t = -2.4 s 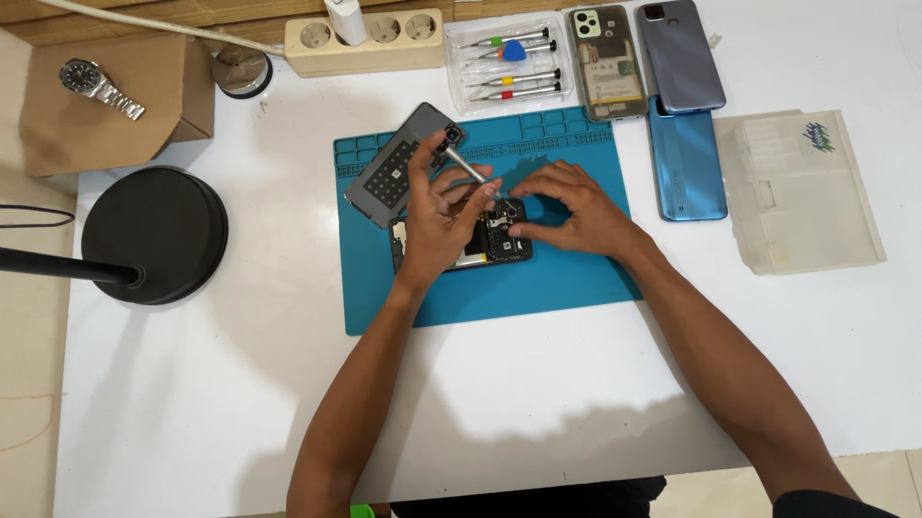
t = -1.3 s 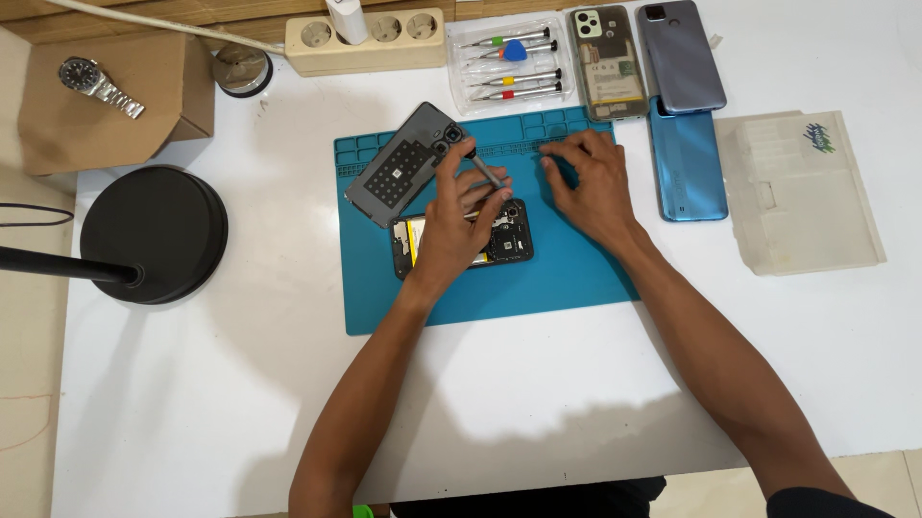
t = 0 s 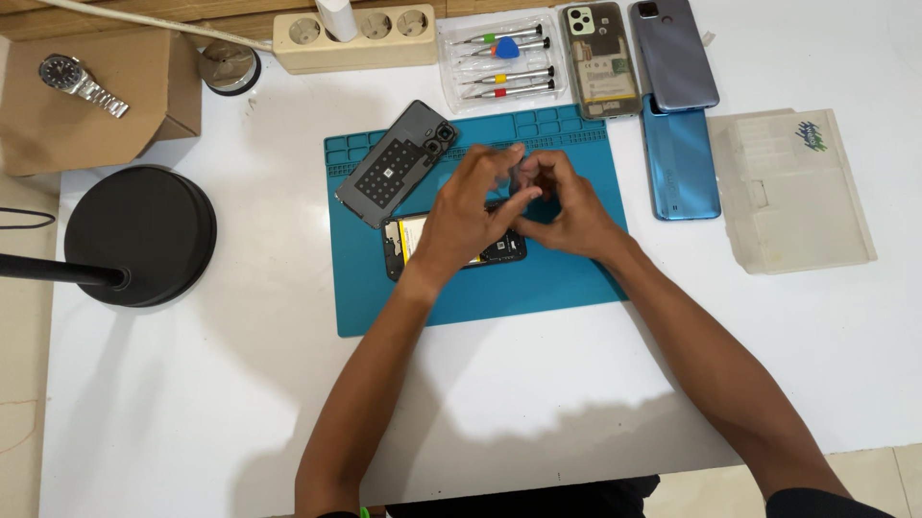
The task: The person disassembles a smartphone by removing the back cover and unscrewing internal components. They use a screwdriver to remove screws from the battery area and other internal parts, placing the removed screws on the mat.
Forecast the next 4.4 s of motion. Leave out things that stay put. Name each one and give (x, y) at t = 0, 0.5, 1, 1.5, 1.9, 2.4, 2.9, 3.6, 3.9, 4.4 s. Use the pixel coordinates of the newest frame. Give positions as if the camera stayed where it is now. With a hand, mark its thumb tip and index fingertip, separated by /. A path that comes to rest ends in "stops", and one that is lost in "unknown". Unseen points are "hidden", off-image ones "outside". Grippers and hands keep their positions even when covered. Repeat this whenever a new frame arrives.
silver precision screwdriver: (516, 176) (513, 177) (510, 170) (512, 171) (515, 177) (505, 176) (481, 159) stops
left hand: (532, 190)/(520, 147) (529, 190)/(515, 150) (526, 193)/(511, 150) (522, 189)/(514, 147) (524, 194)/(517, 150) (524, 202)/(511, 146) (503, 184)/(464, 123) stops
right hand: (512, 220)/(525, 167) (514, 203)/(537, 164) (521, 203)/(541, 165) (518, 207)/(537, 170) (526, 208)/(529, 170) (533, 205)/(525, 182) (531, 209)/(524, 180) (527, 213)/(519, 187) (530, 213)/(517, 194) (521, 220)/(516, 201)

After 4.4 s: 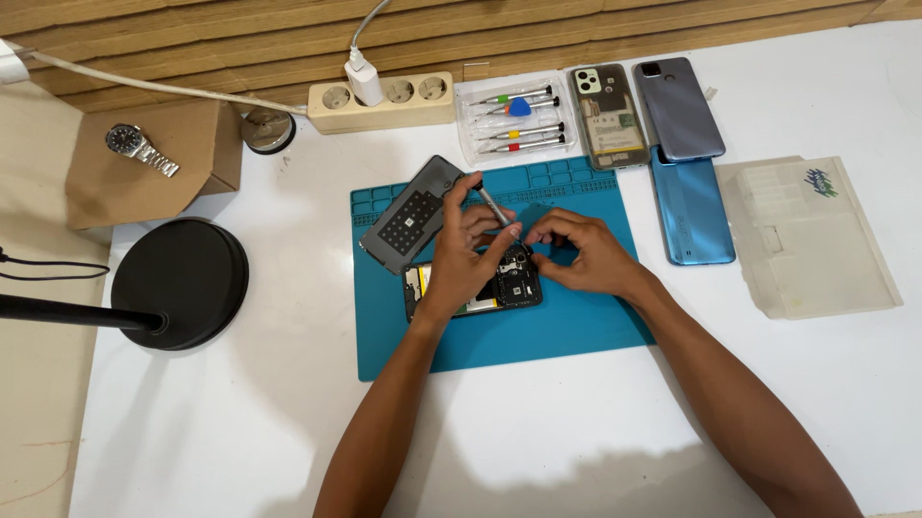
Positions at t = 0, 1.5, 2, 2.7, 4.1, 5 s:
silver precision screwdriver: (496, 210) (507, 223) (530, 240) (527, 234) (530, 234) (525, 227)
left hand: (515, 232)/(478, 174) (523, 248)/(495, 185) (533, 269)/(530, 213) (544, 256)/(534, 209) (549, 252)/(536, 209) (538, 260)/(521, 201)
right hand: (537, 263)/(531, 245) (531, 255)/(537, 250) (542, 249)/(538, 237) (547, 251)/(545, 241) (536, 263)/(553, 225) (548, 243)/(547, 232)

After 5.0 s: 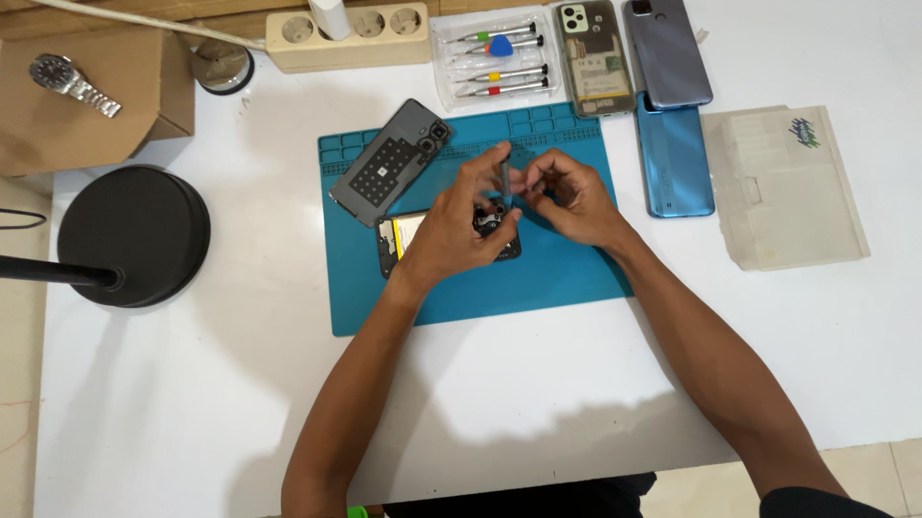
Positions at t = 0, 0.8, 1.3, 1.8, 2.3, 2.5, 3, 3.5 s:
silver precision screwdriver: (506, 180) (482, 171) (477, 167) (487, 178) (462, 162) (457, 160) (454, 157) (449, 155)
left hand: (518, 214)/(502, 152) (502, 196)/(466, 130) (500, 193)/(457, 127) (505, 205)/(476, 139) (485, 186)/(437, 125) (480, 181)/(427, 124) (476, 177)/(422, 122) (471, 174)/(418, 123)
right hand: (529, 197)/(528, 186) (532, 208)/(521, 194) (512, 266)/(497, 180) (510, 256)/(497, 175) (508, 224)/(505, 202) (512, 206)/(510, 197) (501, 210)/(501, 193) (544, 159)/(541, 144)

